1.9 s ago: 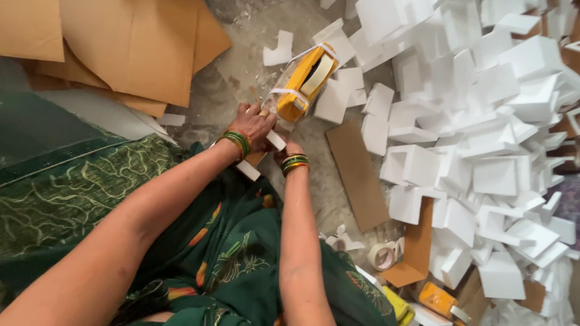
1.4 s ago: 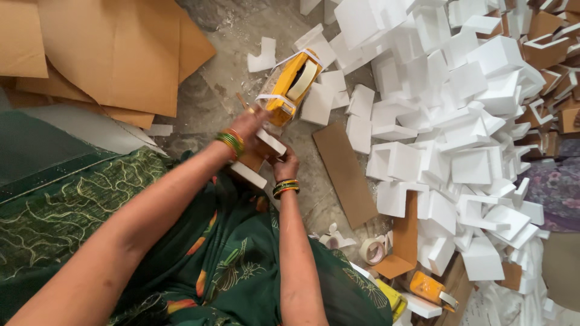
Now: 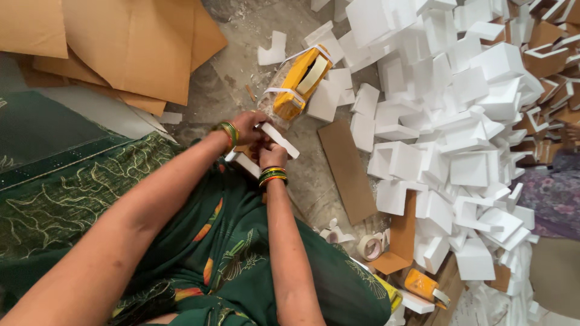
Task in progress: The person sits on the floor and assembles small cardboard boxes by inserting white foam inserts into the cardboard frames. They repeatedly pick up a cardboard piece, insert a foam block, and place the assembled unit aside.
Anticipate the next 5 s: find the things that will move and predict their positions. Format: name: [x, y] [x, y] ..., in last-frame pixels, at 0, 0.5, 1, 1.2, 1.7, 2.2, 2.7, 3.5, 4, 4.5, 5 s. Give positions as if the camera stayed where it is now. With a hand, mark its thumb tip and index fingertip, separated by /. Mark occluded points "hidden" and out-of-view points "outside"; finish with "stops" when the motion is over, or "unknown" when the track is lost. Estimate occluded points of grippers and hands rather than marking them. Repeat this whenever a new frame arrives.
white foam U-channel covered with cardboard: [259, 154] [262, 152] [255, 157] [257, 156] [259, 155] [262, 143] [255, 133] [270, 133] [270, 139] [266, 155] [271, 167]
left hand: [263, 137]/[270, 125] [259, 135]/[271, 117] [257, 139]/[267, 125] [260, 141]/[263, 123] [255, 140]/[259, 128] [240, 136]/[243, 107] [240, 145]/[229, 140] [246, 146]/[239, 145] [246, 151]/[237, 139] [242, 170]/[230, 156] [237, 165]/[239, 146]
right hand: [259, 144]/[254, 144] [300, 138]/[288, 131] [270, 117]/[275, 122] [267, 124]/[274, 126] [287, 137]/[297, 131] [317, 93]/[310, 94] [288, 117]/[288, 119] [247, 167]/[246, 167] [305, 147]/[297, 140] [288, 110]/[281, 119] [292, 133]/[281, 132]

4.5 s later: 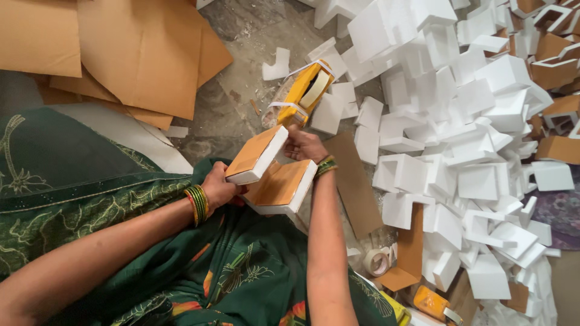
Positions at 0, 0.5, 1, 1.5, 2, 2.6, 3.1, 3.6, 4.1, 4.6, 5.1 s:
white foam U-channel covered with cardboard: [270, 172] [274, 185] [280, 231] [272, 252] [212, 96] hidden hidden hidden hidden hidden hidden
large corrugated cardboard sheet: [143, 56] [143, 56] [143, 56] [143, 56] [143, 56] [143, 56] [138, 72] [222, 56] [291, 137] [253, 113] [101, 63]
left hand: [246, 187]/[235, 174] [241, 183]/[243, 165] [251, 235]/[262, 243] [247, 249]/[266, 261] [166, 98]/[155, 86] [187, 114]/[179, 91] [181, 113]/[181, 91] [119, 24]/[134, 39] [224, 130]/[233, 136] [183, 88]/[177, 85] [185, 75]/[173, 67]
right hand: [292, 127]/[285, 136] [295, 151]/[285, 150] [302, 224]/[306, 176] [301, 189]/[300, 179] [299, 182]/[297, 178] [277, 202]/[278, 193] [276, 205]/[279, 195] [293, 187]/[282, 166] [300, 173]/[293, 152] [270, 171]/[270, 165] [333, 192]/[335, 192]

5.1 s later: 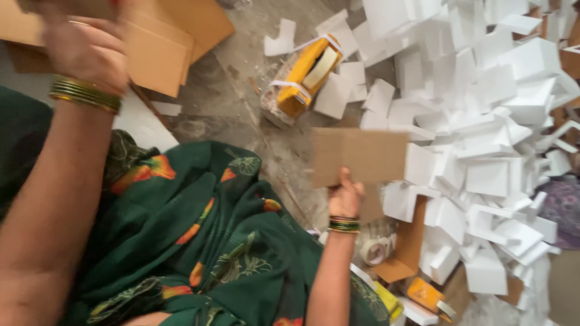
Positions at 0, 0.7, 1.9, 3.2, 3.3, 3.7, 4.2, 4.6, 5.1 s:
large corrugated cardboard sheet: [86, 9] [113, 49] stops
cardboard liner strip with orange face: [359, 157] [263, 161] [300, 125] [316, 155] [314, 155] [311, 158] [314, 156] [318, 161] [311, 165]
white foam U-channel: [405, 201] [411, 203] [313, 161] [315, 158] [314, 156] [311, 158] [314, 154] [317, 159] [311, 170]
left hand: [176, 25]/[162, 14] [231, 159]/[242, 142] [254, 136]/[267, 127] [301, 146]/[298, 137] [301, 144]/[299, 136] [298, 139]/[302, 125] [296, 139]/[297, 131] [298, 147]/[296, 131] [302, 153]/[298, 137]
right hand: [339, 169]/[341, 169] [395, 200]/[415, 200] [298, 155]/[304, 145] [312, 161]/[311, 172] [311, 162]/[312, 169] [308, 165]/[313, 168] [288, 171]/[304, 162] [290, 173]/[302, 163] [300, 167]/[292, 165]

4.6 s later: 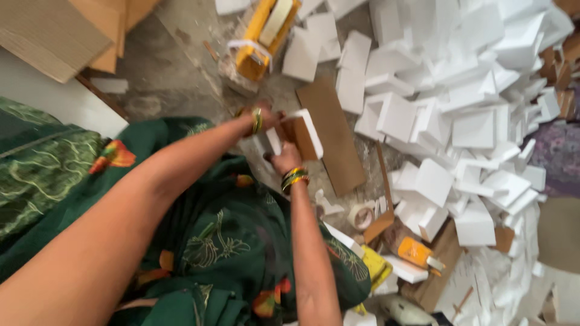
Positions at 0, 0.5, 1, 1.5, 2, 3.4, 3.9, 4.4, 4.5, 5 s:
cardboard liner strip with orange face: [295, 140] [286, 145] [280, 152] [269, 147] [295, 153] [310, 161] [290, 153] [286, 153] [287, 148] [292, 153]
white foam U-channel: [292, 139] [284, 150] [279, 152] [270, 146] [297, 150] [311, 160] [290, 157] [287, 157] [287, 152] [292, 156]
long brown cardboard strip: [332, 136] [332, 136] [332, 136] [329, 137] [291, 126] [297, 161] [305, 147] [301, 148] [302, 145] [305, 142]
left hand: [274, 128]/[271, 111] [275, 133]/[270, 117] [264, 139]/[266, 120] [253, 132]/[256, 116] [294, 124]/[292, 104] [286, 156]/[316, 144] [264, 183]/[279, 167] [264, 182]/[278, 166] [265, 181]/[275, 165] [264, 176]/[273, 168]
right hand: [265, 155]/[278, 143] [274, 148]/[267, 147] [270, 146]/[262, 142] [329, 142]/[356, 130] [309, 155]/[313, 147] [319, 160]/[326, 153] [295, 162]/[313, 144] [293, 157]/[315, 136] [292, 151]/[312, 137] [320, 141]/[331, 133]

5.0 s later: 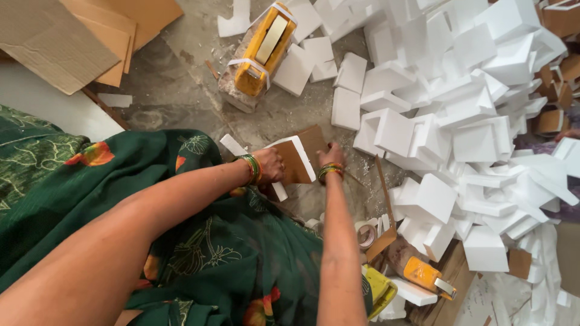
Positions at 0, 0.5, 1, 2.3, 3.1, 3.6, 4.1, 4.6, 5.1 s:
cardboard liner strip with orange face: [290, 163] [286, 169] [264, 105] [204, 115] [216, 158] [215, 100] [208, 110] [226, 118] [220, 116]
white foam U-channel: [290, 166] [287, 170] [267, 112] [219, 136] [221, 146] [229, 113] [223, 125] [232, 132] [222, 138]
long brown cardboard strip: [304, 152] [303, 154] [297, 176] [251, 168] [252, 162] [245, 173] [239, 177] [247, 180] [245, 181]
brown cardboard offcut: hidden hidden hidden hidden hidden [326, 163] [313, 164] [324, 166] [323, 165]
left hand: [263, 187]/[272, 178] [269, 183]/[275, 176] [253, 163]/[242, 128] [233, 126]/[222, 141] [234, 157]/[240, 141] [207, 140]/[221, 136] [209, 142]/[222, 135] [213, 147]/[228, 147] [213, 146]/[228, 141]
right hand: [319, 151]/[331, 143] [320, 155]/[324, 152] [345, 161]/[331, 153] [232, 207]/[249, 148] [251, 193]/[265, 136] [328, 152]/[331, 151] [325, 156]/[329, 144] [332, 141]/[336, 134] [328, 142]/[334, 134]

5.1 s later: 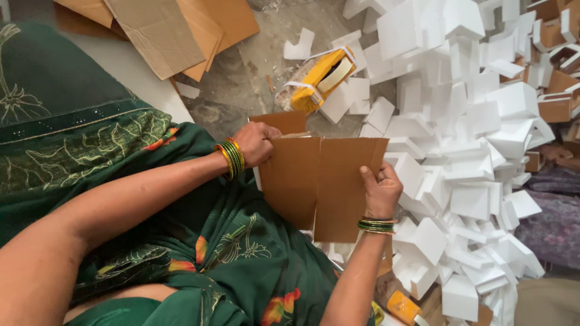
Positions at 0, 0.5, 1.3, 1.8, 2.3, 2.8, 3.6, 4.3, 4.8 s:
cardboard liner strip with orange face: [281, 122] [282, 126] [297, 152] [281, 145] [278, 120] [275, 122] [268, 128] [271, 181] [289, 154]
white foam U-channel: [276, 140] [272, 162] [300, 141] [285, 148] [275, 122] [274, 122] [269, 128] [281, 164] [296, 148]
long brown cardboard strip: [290, 181] [290, 167] [314, 181] [315, 122] [257, 149] [262, 148] [277, 90] [304, 125] [264, 168]
brown cardboard offcut: [346, 186] [358, 195] [345, 206] stops
left hand: [268, 145]/[280, 144] [259, 135]/[267, 139] [252, 163]/[279, 155] [244, 172]/[261, 163] [257, 136]/[264, 133] [255, 139]/[268, 133] [255, 118]/[262, 109] [275, 148]/[300, 109] [292, 126]/[302, 101]
right hand: [364, 166]/[369, 161] [406, 183]/[409, 175] [320, 165]/[311, 157] [316, 151]/[318, 134] [287, 136]/[299, 114] [285, 129]/[292, 114] [271, 166]/[273, 151] [317, 162]/[321, 153] [323, 140]/[339, 130]

